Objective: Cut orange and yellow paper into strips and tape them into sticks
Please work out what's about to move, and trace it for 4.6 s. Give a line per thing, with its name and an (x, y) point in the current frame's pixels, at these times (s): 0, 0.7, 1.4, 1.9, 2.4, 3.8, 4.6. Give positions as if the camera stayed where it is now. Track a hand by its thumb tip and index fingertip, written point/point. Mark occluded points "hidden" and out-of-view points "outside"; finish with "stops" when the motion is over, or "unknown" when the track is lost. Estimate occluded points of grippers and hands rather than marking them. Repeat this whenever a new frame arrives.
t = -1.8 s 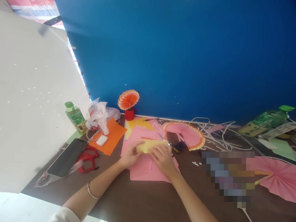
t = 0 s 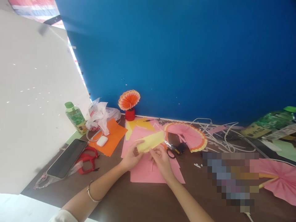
folded yellow paper: (151, 142) (154, 149) (137, 138) (136, 139) (134, 134) (143, 139) (147, 140)
black-handled scissors: (170, 147) (169, 146) (169, 145) (170, 144) (168, 138) (157, 144) (154, 145)
left hand: (144, 152)/(144, 142) (146, 151)/(144, 139) (136, 141)/(136, 141) (136, 142)/(131, 138) (136, 143)/(133, 137) (144, 152)/(143, 142) (147, 157)/(147, 145)
right hand: (151, 149)/(152, 149) (161, 144)/(161, 146) (171, 145)/(171, 146) (174, 148)/(175, 147) (168, 143)/(171, 137) (154, 149)/(156, 143) (155, 152)/(156, 145)

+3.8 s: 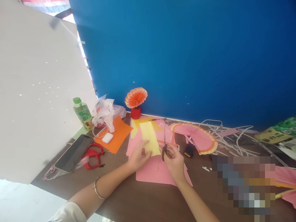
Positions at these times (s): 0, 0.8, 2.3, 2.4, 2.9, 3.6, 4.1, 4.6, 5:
folded yellow paper: (150, 139) (154, 140) (143, 135) stops
black-handled scissors: (165, 144) (162, 146) (161, 153) (161, 153) (160, 153) (160, 153) (160, 152) stops
left hand: (150, 151)/(149, 142) (153, 157)/(154, 145) (147, 145)/(142, 135) stops
right hand: (162, 149)/(164, 143) (162, 152)/(163, 145) (162, 154)/(157, 156) stops

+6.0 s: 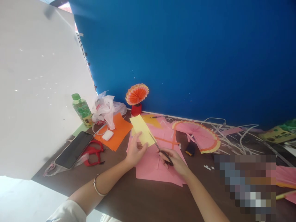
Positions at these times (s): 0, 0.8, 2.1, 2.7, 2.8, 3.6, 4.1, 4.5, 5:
folded yellow paper: (142, 131) (143, 131) (145, 133) (145, 134) (145, 134) (147, 135) stops
left hand: (147, 143)/(142, 133) (147, 143)/(142, 132) (149, 146)/(144, 134) (149, 146)/(144, 134) (149, 146)/(144, 134) (150, 148)/(146, 136) (151, 149)/(147, 137) (147, 141)/(146, 134) (148, 145)/(145, 136)

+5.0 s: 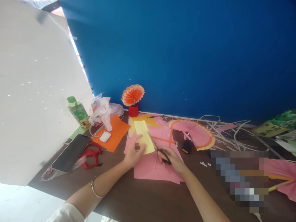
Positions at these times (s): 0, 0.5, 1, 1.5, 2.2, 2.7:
folded yellow paper: (144, 137) (145, 137) (152, 143) stops
left hand: (145, 145)/(142, 136) (145, 146)/(143, 136) (149, 153)/(149, 142) stops
right hand: (157, 151)/(158, 155) (158, 151)/(158, 156) (161, 150)/(156, 150) (161, 150)/(156, 150) (159, 150)/(152, 146) (158, 150)/(151, 146)

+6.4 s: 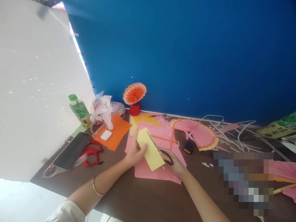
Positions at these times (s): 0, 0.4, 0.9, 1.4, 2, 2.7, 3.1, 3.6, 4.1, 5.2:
folded yellow paper: (151, 149) (151, 149) (151, 149) (151, 152) (153, 152) stops
left hand: (147, 143)/(137, 128) (147, 142)/(137, 128) (146, 142)/(137, 128) (148, 145)/(142, 130) (149, 146)/(144, 131) (148, 146)/(143, 131) (150, 148)/(146, 132) stops

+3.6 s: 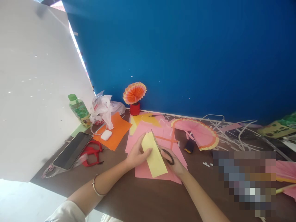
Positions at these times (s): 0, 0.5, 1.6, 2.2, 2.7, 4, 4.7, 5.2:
folded yellow paper: (154, 155) (154, 155) (153, 154) (152, 153) (146, 144) (140, 133) stops
left hand: (151, 148)/(146, 132) (151, 148)/(146, 133) (150, 147)/(146, 132) (149, 146)/(143, 132) (145, 140)/(142, 138) (145, 141)/(143, 134) stops
right hand: (161, 150)/(154, 146) (161, 151)/(155, 147) (157, 150)/(151, 148) (158, 148)/(155, 149) (155, 150)/(158, 144) (159, 151)/(159, 157) (159, 151)/(156, 155) (159, 151)/(155, 153)

